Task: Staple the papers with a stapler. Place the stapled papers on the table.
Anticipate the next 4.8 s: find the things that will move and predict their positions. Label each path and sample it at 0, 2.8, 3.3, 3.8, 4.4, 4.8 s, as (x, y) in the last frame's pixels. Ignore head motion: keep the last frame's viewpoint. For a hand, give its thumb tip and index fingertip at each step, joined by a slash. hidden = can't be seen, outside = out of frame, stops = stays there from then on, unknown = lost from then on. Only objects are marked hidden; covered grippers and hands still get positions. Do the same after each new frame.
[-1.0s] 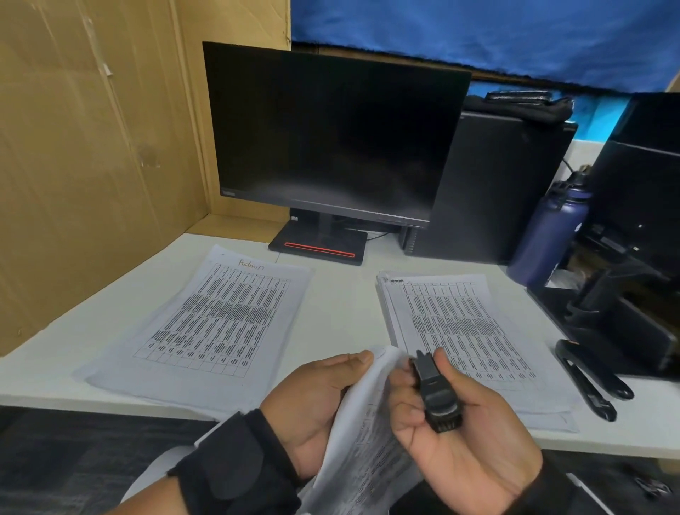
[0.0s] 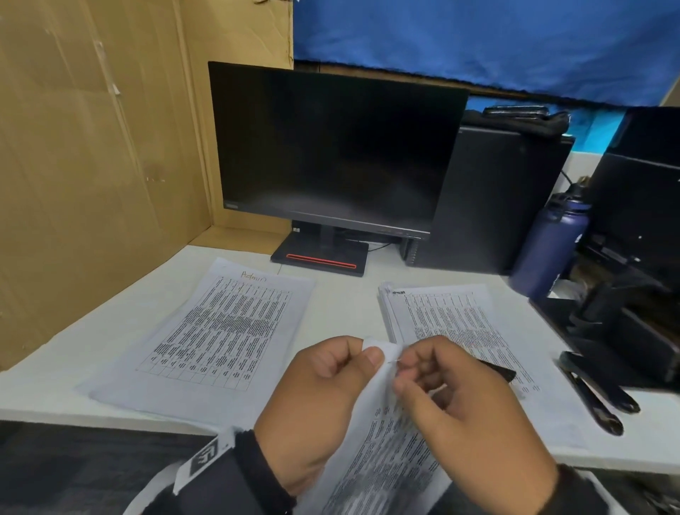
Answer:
paper stack labeled Task List: (382, 457) hidden (352, 342) (490, 261) (343, 251) (403, 266)

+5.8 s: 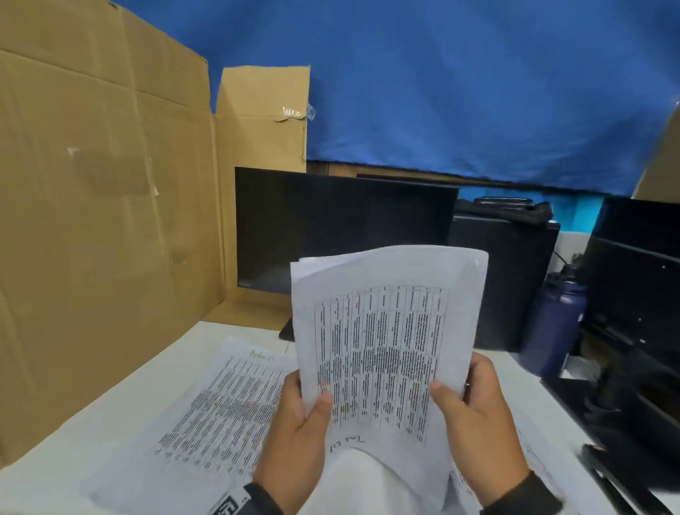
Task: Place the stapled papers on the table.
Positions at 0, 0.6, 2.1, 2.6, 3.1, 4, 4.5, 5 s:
paper stack labeled Task List: (380, 359) (387, 357) (373, 350) (346, 362) (345, 364) (338, 371) (341, 372) (333, 377)
left hand: (325, 385)/(327, 371) (332, 401)/(337, 385) (325, 390)/(329, 388) (293, 360)/(292, 334) (276, 327)/(257, 270) (264, 325)/(289, 322) (282, 327)/(302, 322) (292, 341)/(311, 325)
right hand: (434, 383)/(439, 361) (440, 393)/(440, 365) (443, 305)/(439, 293) (411, 342)/(410, 325) (431, 323)/(409, 301) (427, 286)/(407, 258) (368, 307)/(345, 247) (305, 310)/(315, 303)

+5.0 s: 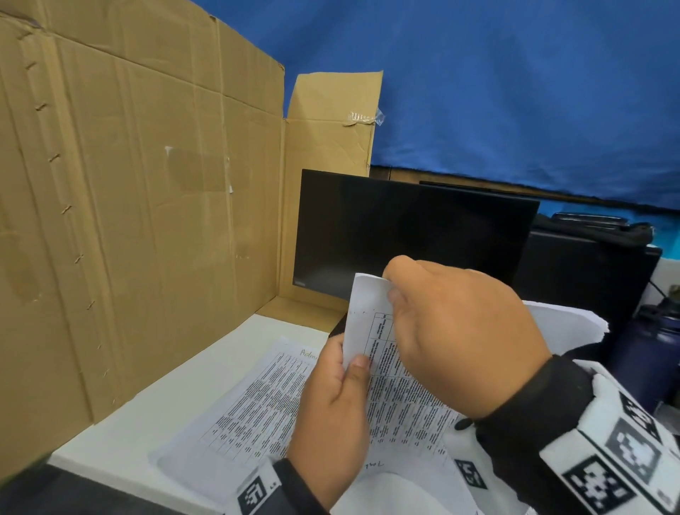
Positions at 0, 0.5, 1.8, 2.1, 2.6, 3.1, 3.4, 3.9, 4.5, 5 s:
paper stack labeled Task List: (409, 393) (437, 425) outside outside outside outside (471, 510) (571, 495) (554, 438) (634, 492)
black stapler with orange mark: hidden hidden (615, 507) outside (584, 509) (647, 500) outside outside stops
left hand: (363, 348)/(382, 334) (364, 316)/(387, 333) (467, 492)/(438, 506) outside outside (429, 461)/(411, 488) (356, 362)/(377, 385) (400, 344)/(420, 352) (416, 441)/(430, 437) (489, 467)/(470, 452)
right hand: (385, 319)/(399, 313) (384, 287)/(391, 287) (579, 466)/(577, 450) (603, 448)/(551, 454) (625, 444)/(553, 458) (602, 458)/(616, 461) outside (511, 498)/(510, 444) outside/(566, 512) outside

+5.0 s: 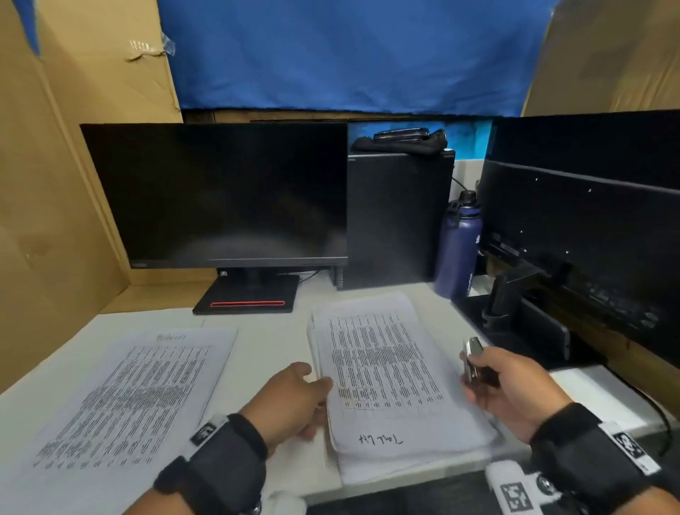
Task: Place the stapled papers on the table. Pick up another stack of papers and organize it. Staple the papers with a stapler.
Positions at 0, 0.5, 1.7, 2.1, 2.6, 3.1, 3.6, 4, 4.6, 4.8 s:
paper stack labeled Task List: (380, 361) (350, 372) stops
paper stack labeled Admin: (133, 401) (131, 407) (225, 426) (249, 463) (246, 494) outside outside outside outside outside
small black staple remover: (477, 363) (390, 394) (441, 345) (427, 364) (408, 359) (308, 458) (306, 454) (310, 457) (305, 463) (309, 456)
left hand: (329, 378)/(320, 371) (121, 401)/(109, 394) (194, 351)/(176, 302) (186, 353)/(186, 333) (216, 386)/(239, 387) (276, 426)/(294, 429) (282, 429)/(294, 439) (287, 436)/(308, 439) (300, 437)/(299, 449) (283, 437)/(301, 441)
right hand: (468, 362)/(461, 363) (379, 404)/(372, 398) (376, 392)/(412, 355) (366, 398)/(389, 383) (387, 368)/(366, 373) (266, 488)/(289, 456) (270, 475)/(296, 455) (279, 473)/(298, 438) (275, 486)/(288, 447) (281, 471)/(294, 436)

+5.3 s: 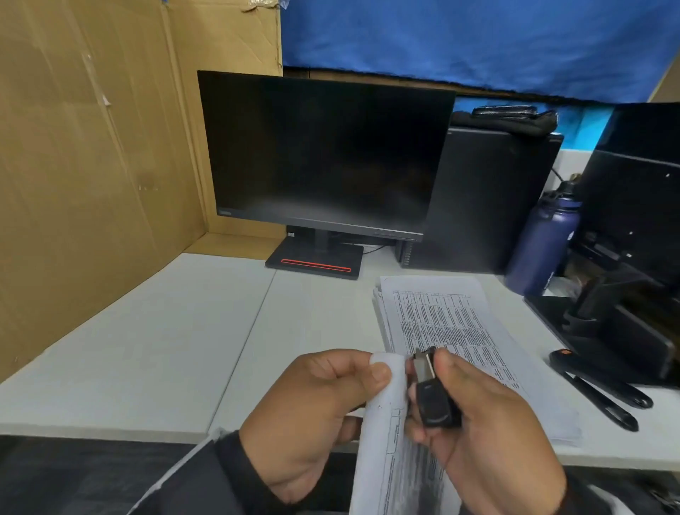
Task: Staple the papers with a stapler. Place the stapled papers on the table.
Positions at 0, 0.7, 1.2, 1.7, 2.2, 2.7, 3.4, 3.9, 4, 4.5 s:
paper stack labeled Admin: (398, 473) (380, 448) (368, 451) (362, 456) (327, 398) (262, 368) (262, 368) (267, 363) (280, 354) (344, 379)
small black staple remover: (433, 393) (496, 379) (496, 379) (496, 379) (493, 377) (493, 366) (461, 361) (480, 369) (484, 371) hidden
left hand: (390, 373)/(405, 383) (330, 345)/(343, 363) (360, 357)/(371, 367) (361, 368)/(367, 369) (277, 288)/(280, 302) (233, 289)/(224, 292) (244, 283)/(226, 282) (251, 256)/(241, 263) (256, 251)/(254, 261) (299, 271)/(316, 275)
right hand: (433, 350)/(400, 371) (477, 326)/(486, 325) (369, 365)/(359, 359) (363, 365)/(363, 342) (484, 371)/(499, 379) (487, 368)/(489, 356) (464, 359)/(461, 342) (462, 346)/(469, 347) (456, 336)/(468, 325) (413, 319)/(409, 313)

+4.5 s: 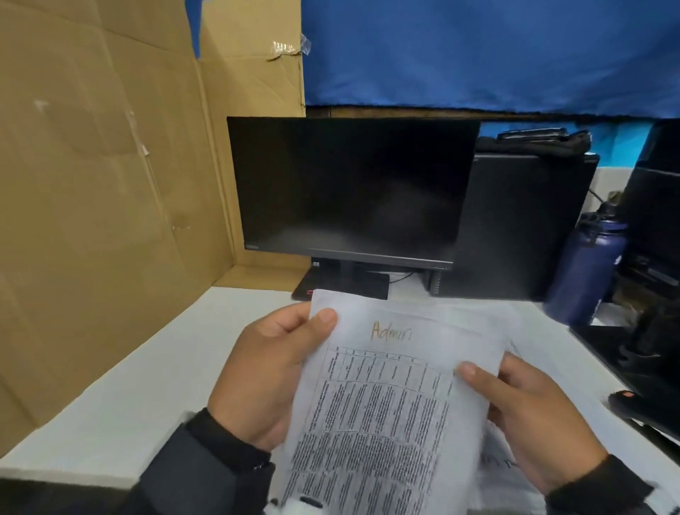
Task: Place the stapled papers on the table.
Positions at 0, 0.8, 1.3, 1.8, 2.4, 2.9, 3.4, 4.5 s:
paper stack labeled Admin: (382, 435) (391, 308) (361, 361) (349, 323) (364, 313) (364, 342) (368, 297) (360, 389)
black stapler with orange mark: (648, 417) (648, 417) (648, 417) (648, 417) (648, 417) (648, 417) (648, 417) (675, 437)
left hand: (331, 317)/(349, 320) (317, 309)/(320, 297) (296, 321)/(279, 305) (283, 313)/(288, 296) (280, 315)/(295, 322) (328, 304)/(349, 288) (279, 302)/(299, 293) (298, 354)/(308, 366)
right hand: (455, 367)/(448, 356) (434, 323)/(440, 307) (408, 301)/(426, 262) (398, 309)/(420, 315) (417, 330)/(428, 360) (415, 343)/(415, 334) (417, 309)/(413, 302) (628, 394)/(636, 380)

